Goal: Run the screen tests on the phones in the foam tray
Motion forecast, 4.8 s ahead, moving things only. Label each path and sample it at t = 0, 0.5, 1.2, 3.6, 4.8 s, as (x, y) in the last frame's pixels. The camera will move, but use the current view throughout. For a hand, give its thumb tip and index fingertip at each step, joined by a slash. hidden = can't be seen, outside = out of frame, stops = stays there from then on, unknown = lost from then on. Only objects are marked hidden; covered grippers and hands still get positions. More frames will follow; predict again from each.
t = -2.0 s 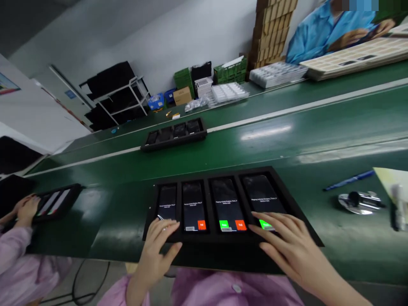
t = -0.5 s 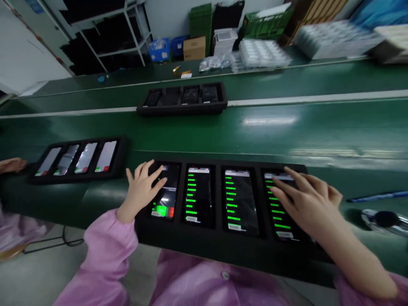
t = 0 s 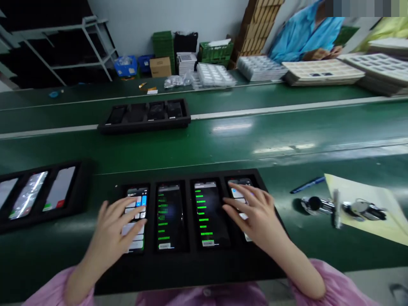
black foam tray with four phones: (190, 217) (190, 217) (190, 217) (231, 162) (275, 135)
left hand: (141, 215)/(144, 204) (125, 209)/(125, 197) (139, 210)/(142, 199) (172, 173)/(169, 175) (228, 223)/(231, 210)
right hand: (224, 201)/(221, 197) (236, 199)/(232, 190) (200, 198)/(199, 194) unknown

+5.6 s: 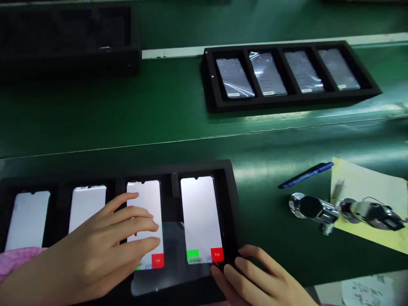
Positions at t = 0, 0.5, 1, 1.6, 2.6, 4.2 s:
clear screen film with label: (175, 259) (193, 196) (201, 172) (202, 211) stops
clear screen film with label: (145, 217) (145, 217) (145, 217) (145, 217) (155, 176) (163, 219)
clear screen film with label: (87, 208) (87, 208) (87, 208) (87, 208) (87, 208) (59, 270)
left hand: (139, 240)/(161, 246) (124, 192)/(129, 182) (130, 186)/(130, 187) outside (80, 195)/(87, 190) outside
right hand: (235, 277)/(213, 274) (207, 186)/(209, 193) (215, 168)/(217, 167) (206, 288)/(193, 275) (156, 165)/(164, 165) outside/(93, 299)

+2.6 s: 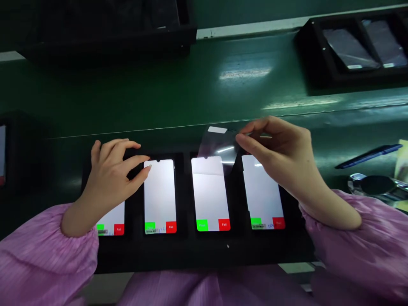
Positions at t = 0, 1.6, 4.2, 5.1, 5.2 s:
clear screen film with label: (215, 151) (203, 194) stops
clear screen film with label: (160, 196) (130, 227) (156, 194) stops
clear screen film with label: (112, 214) (112, 214) (99, 201) (106, 140) (106, 141)
left hand: (146, 166)/(149, 163) (84, 214)/(91, 223) (61, 178)/(63, 174) (55, 171)/(67, 166) (55, 171)/(65, 166)
right hand: (235, 135)/(241, 136) (175, 254)/(173, 249) (110, 225)/(116, 233) (103, 138)/(112, 137) (103, 142)/(111, 142)

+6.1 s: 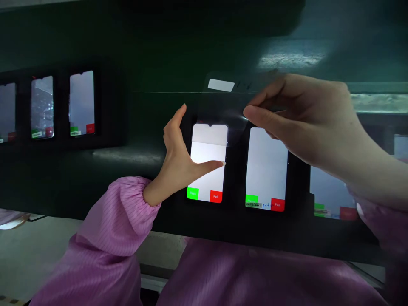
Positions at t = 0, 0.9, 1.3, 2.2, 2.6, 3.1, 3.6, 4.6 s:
clear screen film with label: (218, 109) (210, 128) (207, 140) (205, 164) stops
left hand: (224, 163)/(192, 111) (198, 207)/(172, 134) (196, 214)/(193, 179) (189, 219)/(183, 204) (210, 224)/(204, 202) (260, 195)/(250, 161) (223, 217)/(229, 190) (196, 170)/(185, 154)
right hand: (242, 112)/(249, 113) (235, 128)/(239, 129) (229, 142)/(236, 143) (295, 232)/(278, 215) outside/(407, 235) (360, 190)/(352, 165) (405, 246)/(394, 212) outside

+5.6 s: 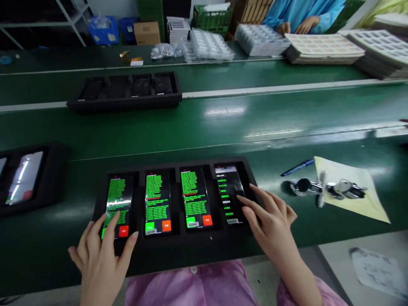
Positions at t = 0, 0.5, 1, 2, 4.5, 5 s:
left hand: (129, 231)/(119, 216) (129, 231)/(119, 216) (143, 241)/(135, 220) (99, 254)/(100, 233) (118, 236)/(109, 219) (122, 237)/(118, 220)
right hand: (246, 205)/(239, 197) (232, 193)/(227, 183) (208, 231)/(208, 208) (231, 235)/(227, 212) (253, 210)/(245, 205) (253, 209)/(243, 204)

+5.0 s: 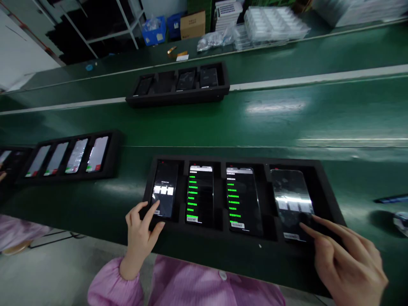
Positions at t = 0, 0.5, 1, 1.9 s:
left hand: (159, 219)/(157, 203) (159, 220)/(157, 207) (161, 219)/(159, 206) (175, 214)/(166, 194)
right hand: (317, 235)/(301, 225) (321, 236)/(302, 225) (317, 230)/(301, 217) (259, 226)/(251, 216)

